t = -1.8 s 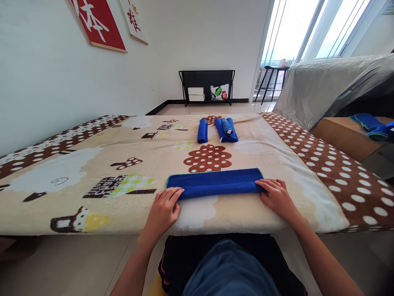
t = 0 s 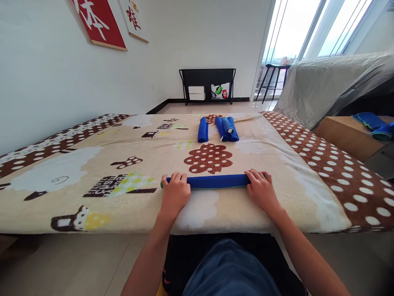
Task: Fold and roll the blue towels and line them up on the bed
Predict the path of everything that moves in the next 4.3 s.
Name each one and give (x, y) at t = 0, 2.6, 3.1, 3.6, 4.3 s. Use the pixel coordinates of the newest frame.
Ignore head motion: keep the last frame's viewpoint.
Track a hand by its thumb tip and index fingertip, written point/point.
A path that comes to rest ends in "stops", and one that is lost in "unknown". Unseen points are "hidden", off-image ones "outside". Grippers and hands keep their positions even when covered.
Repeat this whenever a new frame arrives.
blue towel with green trim: (212, 181) (275, 104) (215, 91) (180, 84) (186, 124)
left hand: (186, 183)/(190, 180) (241, 207)/(240, 197) (219, 182)/(218, 168) (195, 184)/(199, 178) (195, 185)/(199, 183)

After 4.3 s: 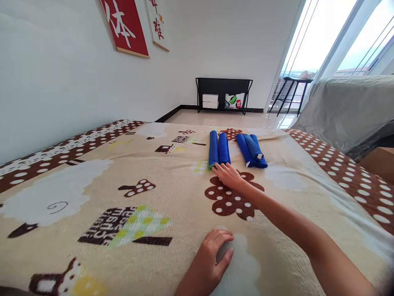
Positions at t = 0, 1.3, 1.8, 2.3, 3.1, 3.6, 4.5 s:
plain blue towel: hidden hidden hidden outside (114, 201) (103, 201) (105, 222)
left hand: (233, 252)/(236, 244) (238, 248)/(240, 246) (238, 252)/(241, 250) outside/(254, 259) (103, 201)/(79, 191) (56, 177)/(88, 177) (160, 214)/(170, 202)

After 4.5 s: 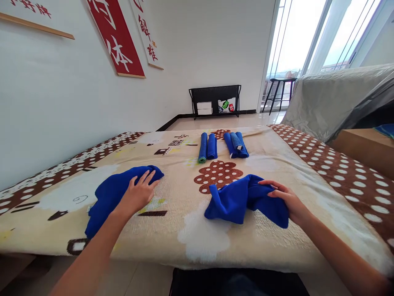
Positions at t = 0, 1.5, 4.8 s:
plain blue towel: (246, 199) (246, 212) (239, 213)
left hand: (156, 191)/(164, 186) (163, 172)/(165, 176) (143, 210)/(149, 210)
right hand: (267, 193)/(259, 184) (326, 156)/(337, 138) (363, 210)/(354, 206)

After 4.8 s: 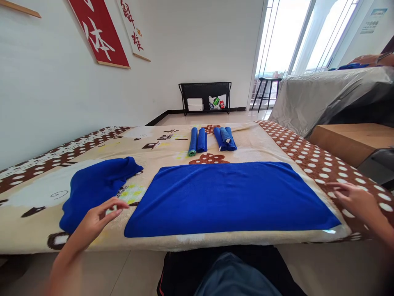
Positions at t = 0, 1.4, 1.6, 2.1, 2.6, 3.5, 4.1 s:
left hand: (131, 198)/(137, 199) (212, 173)/(210, 165) (180, 172)/(177, 166) (198, 170)/(195, 163) (185, 173)/(183, 166) (208, 200)/(209, 187) (144, 216)/(147, 202)
right hand: (325, 188)/(320, 186) (231, 171)/(230, 165) (264, 167)/(264, 162) (245, 168)/(246, 162) (263, 169)/(261, 164) (252, 195)/(248, 184) (311, 207)/(308, 196)

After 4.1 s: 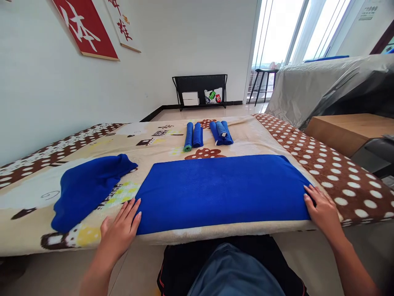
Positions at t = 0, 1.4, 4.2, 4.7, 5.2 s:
plain blue towel: (220, 192) (219, 192) (208, 144) (210, 159) (213, 173)
left hand: (139, 213)/(142, 199) (222, 158)/(219, 156) unknown
right hand: (305, 197)/(302, 186) (233, 227)/(231, 226) (302, 80)/(299, 81) unknown

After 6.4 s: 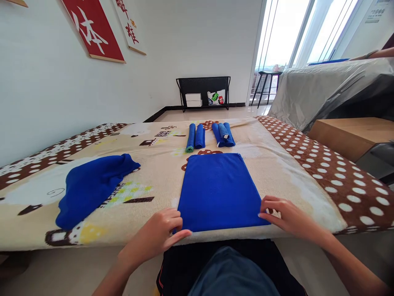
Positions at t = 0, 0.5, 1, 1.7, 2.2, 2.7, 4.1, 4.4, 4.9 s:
left hand: (191, 228)/(183, 234) (203, 217)/(203, 198) (213, 198)/(215, 183) (211, 171)/(214, 161) (205, 161)/(203, 155) (200, 160)/(197, 155) (221, 220)/(229, 203) (185, 235)/(197, 223) (173, 228)/(179, 225)
right hand: (259, 214)/(259, 218) (243, 216)/(237, 199) (221, 202)/(217, 189) (213, 176)/(210, 168) (225, 160)/(226, 155) (234, 159)/(235, 154) (228, 223)/(219, 207) (261, 229)/(252, 217) (270, 219)/(266, 216)

